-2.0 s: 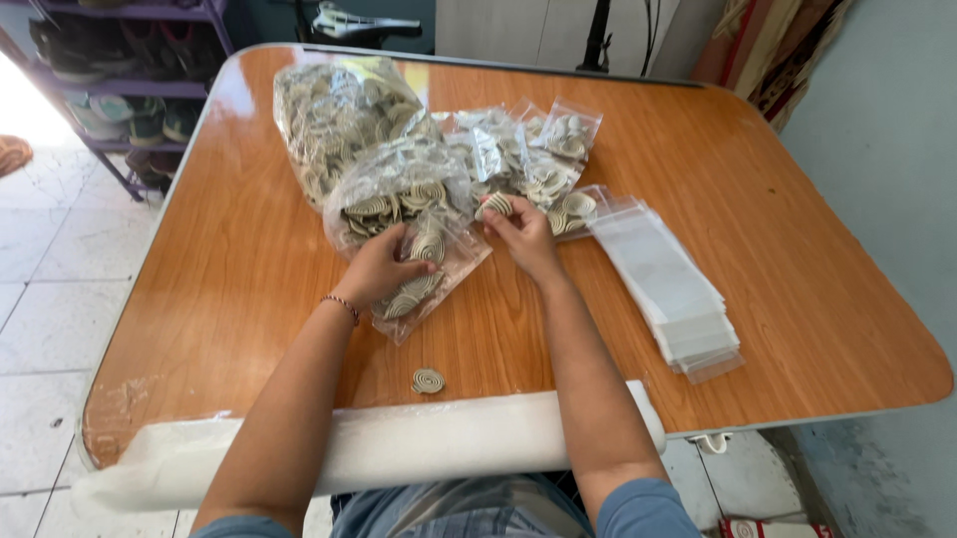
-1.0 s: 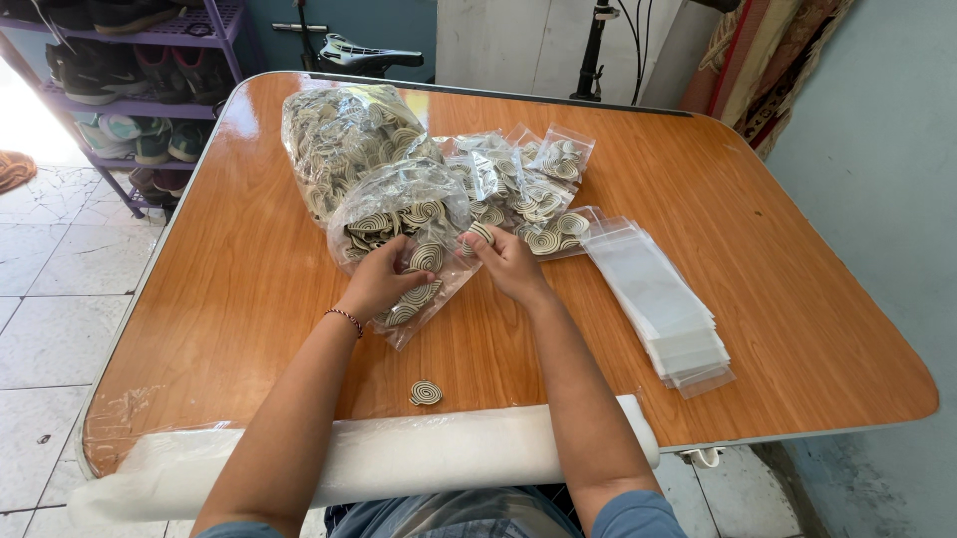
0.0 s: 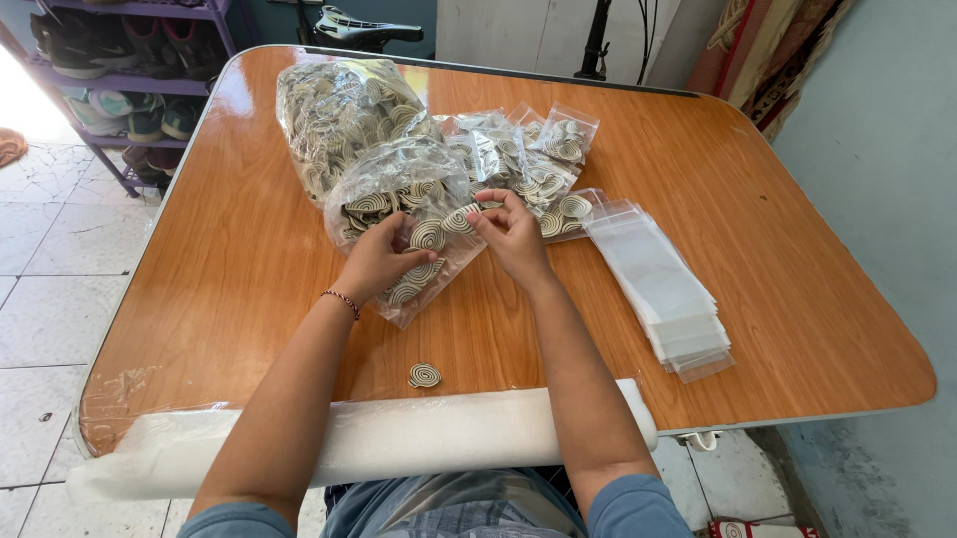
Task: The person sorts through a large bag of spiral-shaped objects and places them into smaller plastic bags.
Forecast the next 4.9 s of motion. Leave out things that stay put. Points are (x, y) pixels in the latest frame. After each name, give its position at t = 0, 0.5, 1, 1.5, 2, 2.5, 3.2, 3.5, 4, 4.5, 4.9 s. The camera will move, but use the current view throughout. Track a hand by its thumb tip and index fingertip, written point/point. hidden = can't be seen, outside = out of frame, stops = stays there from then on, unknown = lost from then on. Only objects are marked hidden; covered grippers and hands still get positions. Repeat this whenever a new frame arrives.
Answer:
small clear zip bag filled with spirals: (428, 262) (428, 261) (429, 260) (429, 264) (423, 276) (420, 297) (416, 292) (416, 291) (416, 292) (408, 294) (403, 304)
striped spiral disc: (462, 220) (457, 230) (454, 240) (452, 243) (450, 257) (443, 285) (438, 279) (438, 279) (438, 281) (435, 276) (430, 289)
left hand: (435, 260)/(410, 247) (432, 260)/(412, 244) (439, 260)/(423, 241) (441, 263)/(427, 242) (434, 269)/(423, 250) (430, 289)/(427, 270) (429, 288)/(424, 267) (431, 288)/(427, 267) (429, 290)/(428, 265) (427, 280)/(423, 268) (419, 289)/(415, 274)
right hand: (469, 217)/(476, 199) (474, 213)/(465, 210) (463, 229)/(467, 230) (461, 234)/(453, 224) (462, 230)/(446, 236) (450, 247)/(442, 269) (465, 242)/(452, 251) (457, 259)/(443, 262) (454, 258)/(441, 262) (452, 269)/(436, 254) (443, 278)/(428, 267)

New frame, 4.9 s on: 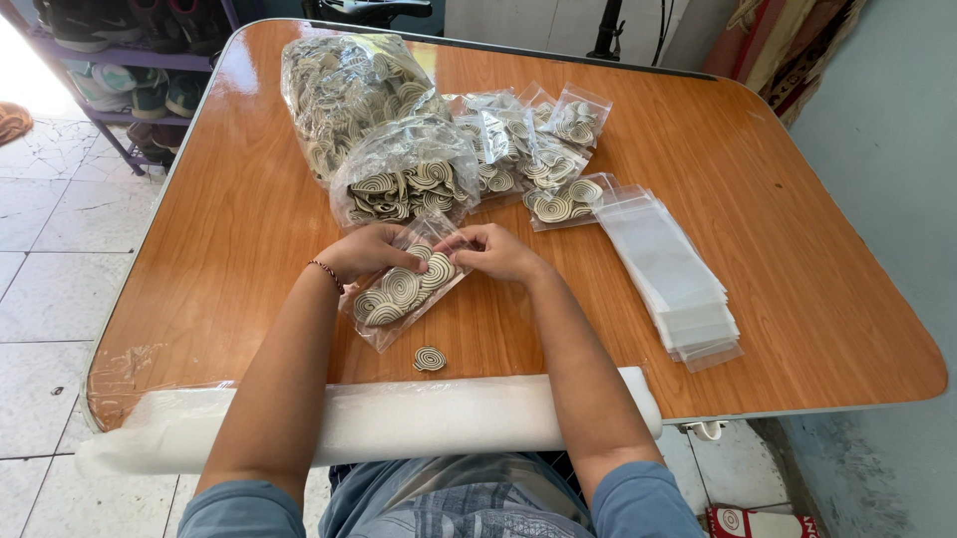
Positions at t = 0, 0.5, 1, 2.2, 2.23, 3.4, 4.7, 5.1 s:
small clear zip bag filled with spirals: (410, 285) (414, 288) (411, 292) (420, 265) (420, 264) (413, 257) (420, 268) (418, 277)
striped spiral disc: (437, 271) (439, 282) (440, 285) (449, 251) (448, 250) (441, 251) (448, 260) (444, 271)
striped spiral disc: hidden hidden hidden (485, 201) (485, 200) (471, 210) (451, 222) (457, 238)
left hand: (425, 270)/(421, 255) (432, 282)/(426, 263) (428, 279)/(422, 261) (435, 257)/(434, 233) (435, 257)/(434, 233) (431, 258)/(435, 227) (437, 265)/(441, 235) (446, 270)/(447, 238)
right hand: (450, 260)/(435, 248) (453, 225)/(452, 215) (416, 200)/(417, 177) (477, 212)/(486, 192) (479, 210)/(488, 191) (470, 226)/(478, 209) (461, 239)/(457, 211) (473, 237)/(461, 225)

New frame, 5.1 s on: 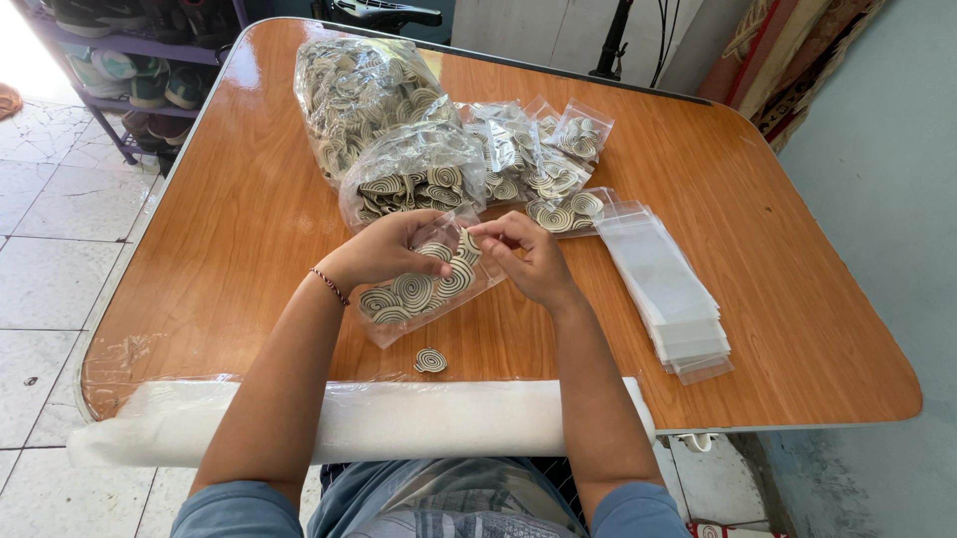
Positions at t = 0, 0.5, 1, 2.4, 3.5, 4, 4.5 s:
small clear zip bag filled with spirals: (429, 279) (431, 271) (433, 261) (455, 244) (458, 235) (463, 241) (461, 256)
striped spiral disc: (455, 275) (460, 263) (458, 251) hidden hidden hidden hidden
striped spiral disc: (468, 244) (464, 237) (452, 223) hidden hidden hidden hidden
left hand: (457, 274)/(459, 243) (464, 261)/(464, 228) (459, 255)/(460, 217) (470, 228)/(468, 214) (443, 208)/(440, 203) (448, 215)/(441, 206) (459, 228)/(449, 225)
right hand: (484, 243)/(473, 231) (472, 246)/(477, 220) (492, 230)/(476, 225) (491, 224)/(494, 221) (497, 221)/(503, 217) (507, 216)/(510, 215) (479, 240)/(488, 228)

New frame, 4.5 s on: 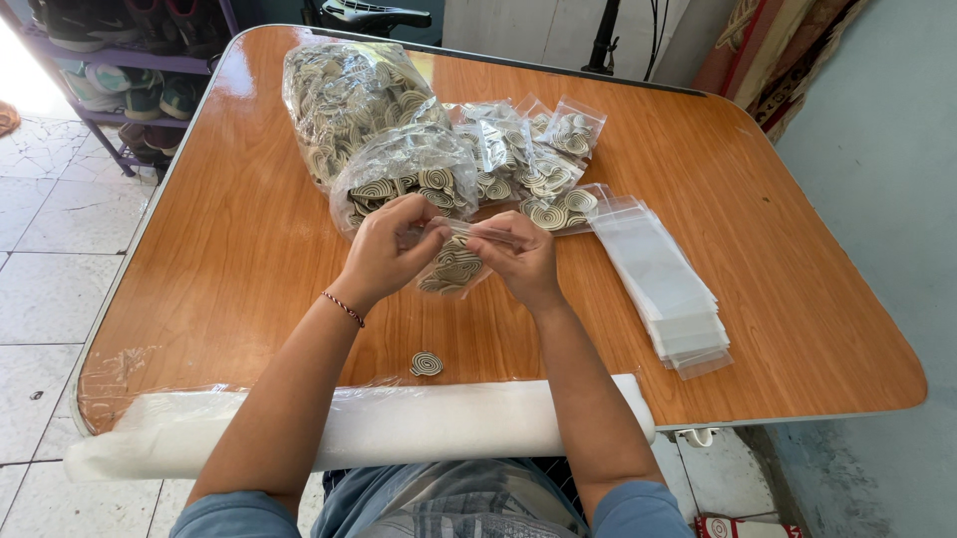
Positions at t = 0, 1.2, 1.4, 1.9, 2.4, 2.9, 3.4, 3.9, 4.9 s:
small clear zip bag filled with spirals: (452, 259) (451, 275) (448, 260) (462, 174) (584, 179) (551, 157) (541, 179) (533, 253) (513, 255)
empty clear zip bag: hidden hidden hidden hidden hidden hidden hidden (646, 260) (629, 243)
left hand: (446, 232)/(436, 228) (459, 246)/(455, 237) (451, 240)/(451, 225) (375, 167)/(374, 153) (292, 151)/(268, 133) (312, 158)/(290, 136) (317, 159)/(297, 137) (324, 164)/(304, 139) (486, 308)/(484, 269)
right hand: (467, 243)/(476, 230) (462, 247)/(470, 241) (457, 248)/(465, 223) (477, 231)/(486, 213) (568, 205)/(585, 203) (533, 208)/(559, 195) (537, 217)/(542, 206) (587, 243)/(611, 222) (578, 216)/(579, 200)

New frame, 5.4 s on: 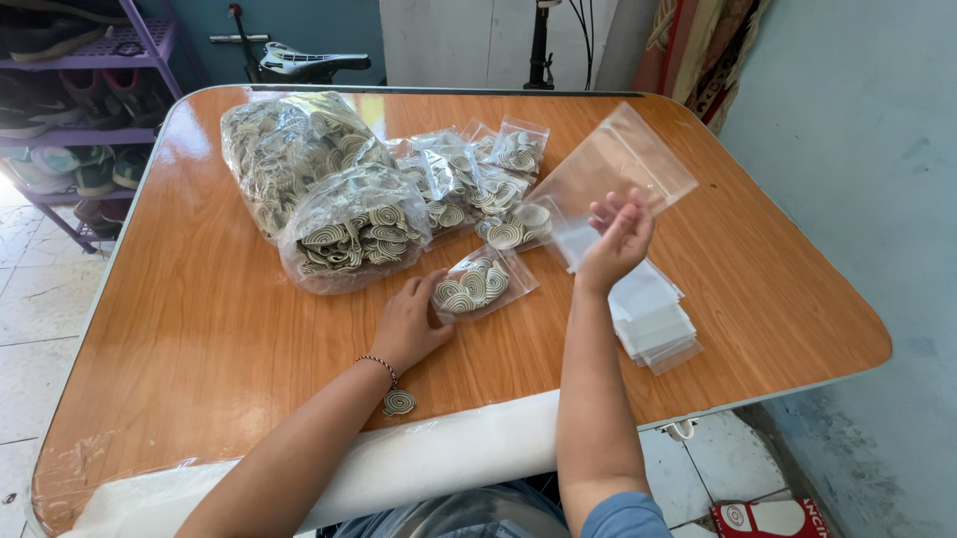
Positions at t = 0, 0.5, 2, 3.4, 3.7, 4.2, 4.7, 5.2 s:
small clear zip bag filled with spirals: (480, 285) (477, 271) (488, 224) (447, 302) stops
stack of empty clear zip bags: (634, 296) (634, 296) (634, 296) (597, 200) (487, 227) (464, 235) (480, 249) (478, 250)
empty clear zip bag: (613, 182) (589, 195) (526, 231) (526, 298) stops
left hand: (448, 329)/(444, 272) (428, 289)/(435, 266) (477, 256)/(426, 222) (535, 278)/(474, 224) (483, 242)/(459, 235) (445, 234)/(441, 223) (452, 226)/(446, 217) (442, 228)/(442, 225)
right hand: (632, 209)/(633, 192) (624, 210)/(620, 197) (515, 249)/(546, 230) (601, 217)/(614, 206) (494, 267)/(490, 242) (480, 266)/(513, 223) (532, 255)/(533, 245) (548, 252)/(531, 248)

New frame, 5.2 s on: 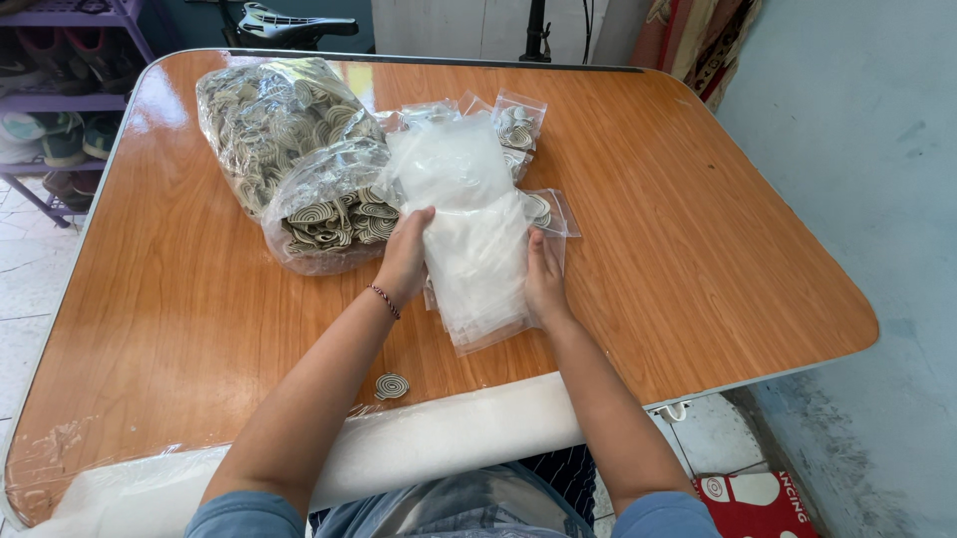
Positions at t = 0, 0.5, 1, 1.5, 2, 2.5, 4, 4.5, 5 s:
small clear zip bag filled with spirals: (441, 287) (441, 287) (441, 287) (441, 287) (461, 229) (451, 237) stops
stack of empty clear zip bags: (473, 232) (507, 248) (644, 275) stops
empty clear zip bag: (534, 292) (534, 292) (534, 292) (534, 292) (555, 247) (553, 255) stops
empty clear zip bag: hidden (431, 181) (456, 290) (455, 280) (464, 238) (454, 238) (423, 164) (432, 168) (424, 182)
left hand: (435, 208)/(434, 205) (467, 221)/(469, 222) (442, 262)/(460, 273) (427, 269)/(430, 268) (441, 216)/(459, 220) (441, 220)/(459, 209) (481, 242)/(466, 210) (454, 220)/(455, 197) (444, 213)/(448, 203)
right hand: (545, 234)/(527, 230) (517, 257)/(532, 238) (652, 279)/(675, 278) (524, 316)/(537, 251) (530, 291)/(529, 264) (480, 310)/(475, 284) (464, 226)/(463, 227) (457, 224)/(461, 205) (446, 232)/(456, 206)

